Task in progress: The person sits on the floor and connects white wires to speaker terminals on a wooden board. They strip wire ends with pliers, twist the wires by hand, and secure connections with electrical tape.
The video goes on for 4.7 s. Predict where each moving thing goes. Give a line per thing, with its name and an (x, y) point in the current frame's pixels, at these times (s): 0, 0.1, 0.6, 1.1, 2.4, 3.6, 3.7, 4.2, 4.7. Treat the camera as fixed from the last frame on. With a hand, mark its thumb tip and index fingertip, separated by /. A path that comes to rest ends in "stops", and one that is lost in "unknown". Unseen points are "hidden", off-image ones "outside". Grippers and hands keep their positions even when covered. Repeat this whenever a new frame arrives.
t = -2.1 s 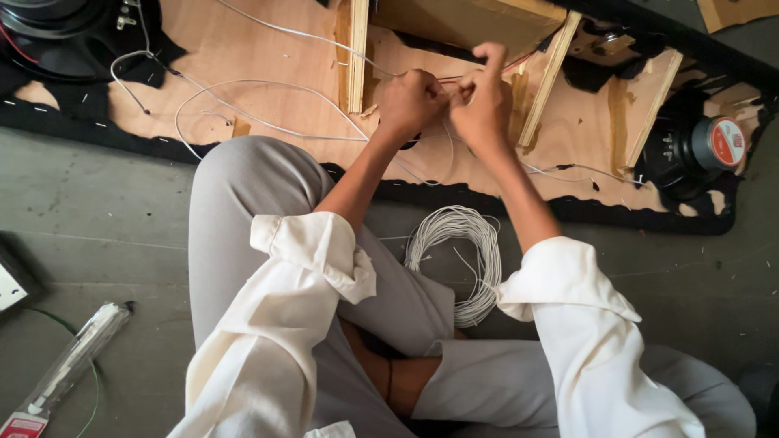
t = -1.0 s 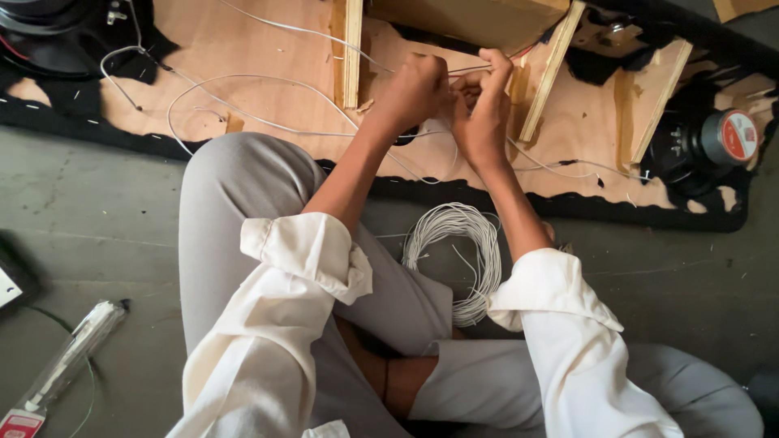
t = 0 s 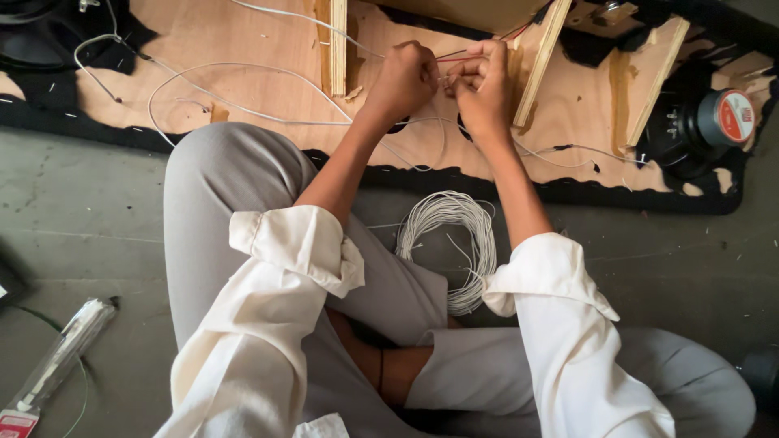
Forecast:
right hand: (453, 77)/(472, 51) (456, 78)/(470, 48) (456, 87)/(438, 63) (455, 83)/(457, 67) (460, 74)/(479, 39) (453, 75)/(479, 35) (452, 75)/(480, 33) (450, 75)/(468, 47) (458, 72)/(471, 45)

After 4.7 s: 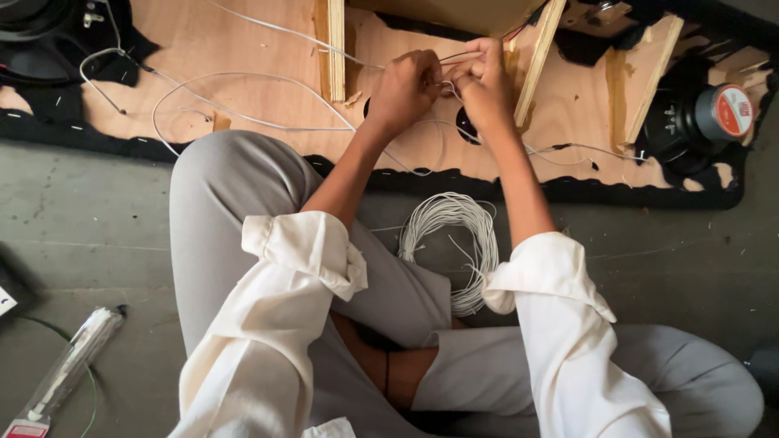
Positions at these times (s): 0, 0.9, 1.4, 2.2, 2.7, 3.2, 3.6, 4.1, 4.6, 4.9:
red and black wire pair: (460, 57) hidden hidden (436, 53) (466, 45) (471, 44) (470, 43) (476, 41) (470, 40) (468, 38)
long looped white wire: (251, 74) (252, 136) (350, 141) (268, 59) (260, 61) (261, 58) (259, 58) (266, 58) (258, 58) (256, 57)
white wire: (295, 33) hidden hidden (295, 17) (279, 14) (282, 12) (279, 12) (285, 15) (279, 14) (277, 13)
white wire: (560, 146) (424, 58) (519, 114) (553, 138) (559, 131) stops
left hand: (442, 86)/(431, 75) (456, 104)/(447, 92) (426, 110)/(414, 95) (430, 69)/(423, 45) (439, 73)/(438, 64) (446, 70)/(441, 61) (447, 69)/(437, 60) (438, 69)/(442, 62) (442, 69)/(435, 63) (441, 66)/(436, 59)
right hand: (457, 73)/(469, 46) (360, 79)/(357, 59) (417, 87)/(422, 64) (444, 66)/(452, 29) (449, 69)/(482, 28) (453, 70)/(482, 26) (452, 68)/(485, 28) (454, 61)/(489, 33) (452, 65)/(485, 27) (449, 67)/(482, 26)

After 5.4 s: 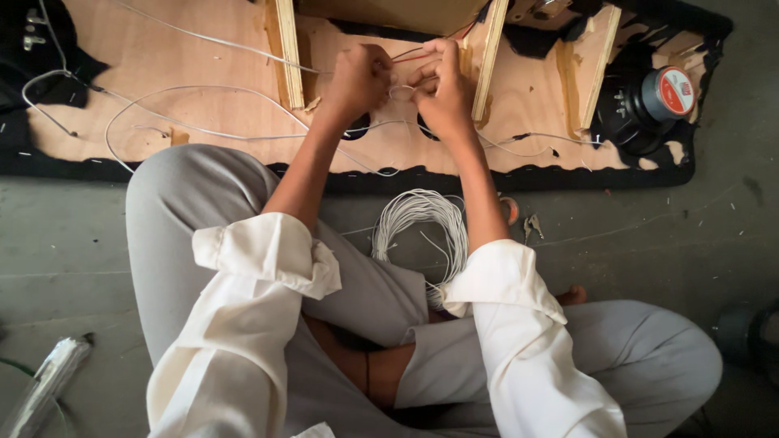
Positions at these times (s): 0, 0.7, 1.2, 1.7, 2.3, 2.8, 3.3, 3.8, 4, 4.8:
red and black wire pair: (416, 52) (426, 58) (416, 53) (412, 62) (435, 53) (424, 54) (432, 55) (433, 55) (433, 54) (394, 68)
left hand: (389, 77)/(386, 77) (393, 78)/(394, 76) (400, 88)/(376, 74) (375, 84)/(370, 71) (399, 83)/(385, 90) (384, 91)/(377, 85) (380, 84)/(382, 81) (382, 85)/(386, 77) (394, 81)/(386, 81) (389, 81)/(381, 81)
right hand: (419, 91)/(427, 51) (413, 87)/(411, 80) (408, 89)/(407, 81) (410, 87)/(410, 82) (403, 80)/(405, 75) (401, 78)/(403, 75) (402, 80)/(401, 73) (401, 80)/(398, 70) (399, 80)/(399, 72) (399, 84)/(397, 79)

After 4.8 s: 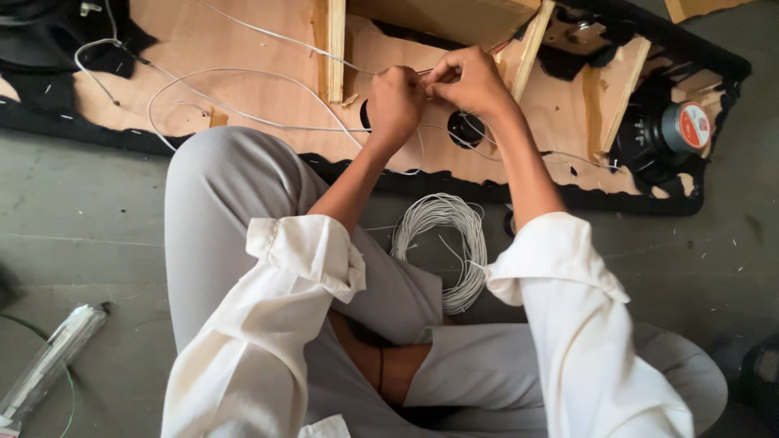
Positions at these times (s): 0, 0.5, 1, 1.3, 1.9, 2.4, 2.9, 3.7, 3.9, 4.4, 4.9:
red and black wire pair: (428, 71) (447, 67) (449, 68) (446, 62) (464, 59) (449, 61) (448, 60) (467, 61) (436, 69) (439, 70) (442, 64)
white wire: (282, 36) (281, 39) (282, 36) (283, 37) (287, 38) (292, 38) (294, 39) (298, 43) (298, 45) (298, 47) (294, 41)
left hand: (423, 83)/(414, 82) (419, 84)/(414, 86) (417, 82)/(420, 85) (419, 74)/(420, 76) (427, 82)/(426, 80) (423, 77)/(407, 61) (429, 80)/(405, 68) (422, 86)/(403, 73) (420, 82)/(403, 72) (425, 76)/(416, 75) (425, 74)/(422, 67)
right hand: (431, 87)/(430, 82) (436, 82)/(454, 57) (436, 87)/(460, 63) (433, 80)/(456, 58) (436, 80)/(435, 72) (438, 82)/(434, 74) (444, 86)/(434, 81) (437, 85)/(438, 79) (436, 83)/(445, 73) (439, 90)/(443, 75) (437, 85)/(446, 67)

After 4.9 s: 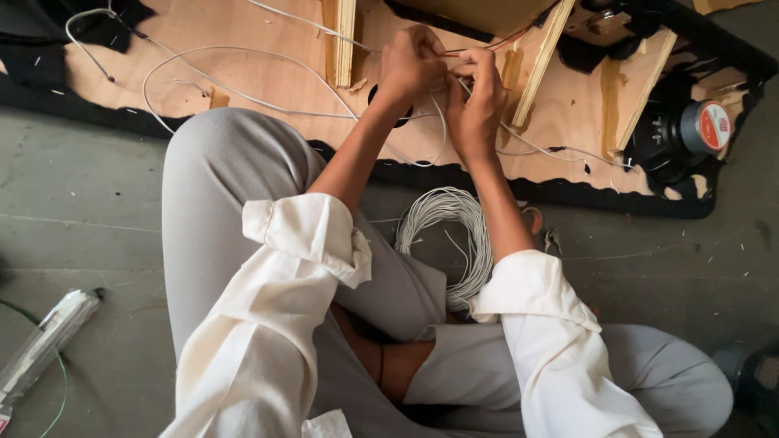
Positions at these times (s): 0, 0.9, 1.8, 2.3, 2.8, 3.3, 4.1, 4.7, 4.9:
red and black wire pair: (460, 52) (472, 53) (474, 51) (473, 54) (472, 50) (474, 51) (488, 43) (478, 44) (474, 46)
white wire: (307, 22) (317, 25) (329, 30) (325, 30) (326, 28) (325, 28) (328, 28) (326, 23) (325, 22)
left hand: (441, 62)/(438, 55) (438, 67)/(431, 63) (452, 75)/(433, 72) (444, 78)/(434, 74) (440, 74)/(433, 72) (439, 77)/(436, 66) (448, 80)/(458, 58) (443, 65)/(435, 50) (443, 59)/(430, 44)
right hand: (454, 74)/(465, 55) (452, 74)/(455, 66) (454, 77)/(450, 70) (461, 83)/(456, 82) (454, 77)/(458, 73) (454, 75)/(456, 69) (453, 85)/(475, 60) (454, 90)/(475, 67) (456, 88)/(476, 69)

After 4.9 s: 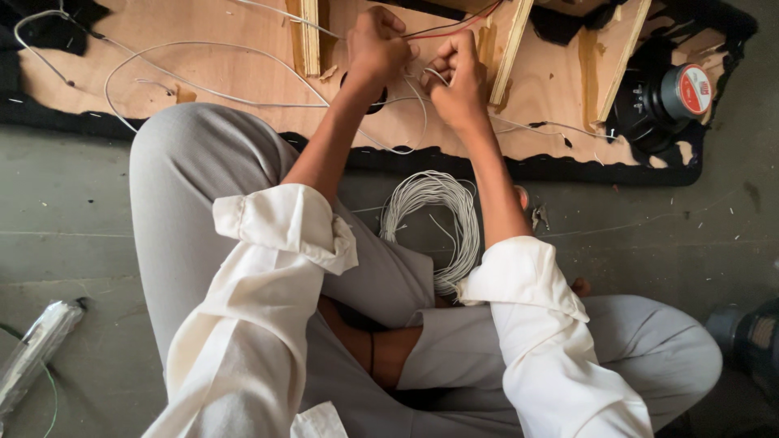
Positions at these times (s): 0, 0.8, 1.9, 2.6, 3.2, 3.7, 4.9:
red and black wire pair: (441, 30) (445, 35) (441, 30) (439, 35) (441, 34) (430, 37) (423, 33)
white wire: (287, 15) (277, 13) (282, 14) (274, 13) (273, 15) (270, 16) (270, 10)
left hand: (411, 45)/(396, 31) (406, 51)/(409, 51) (405, 58)/(403, 56) (398, 58)/(398, 56) (402, 57)/(398, 56) (405, 56)/(410, 44) (397, 56)/(400, 54)
right hand: (426, 74)/(444, 53) (423, 67)/(425, 58) (430, 59)/(418, 48) (428, 67)/(421, 65) (417, 61)/(421, 56) (418, 56)/(433, 52) (427, 61)/(441, 36)

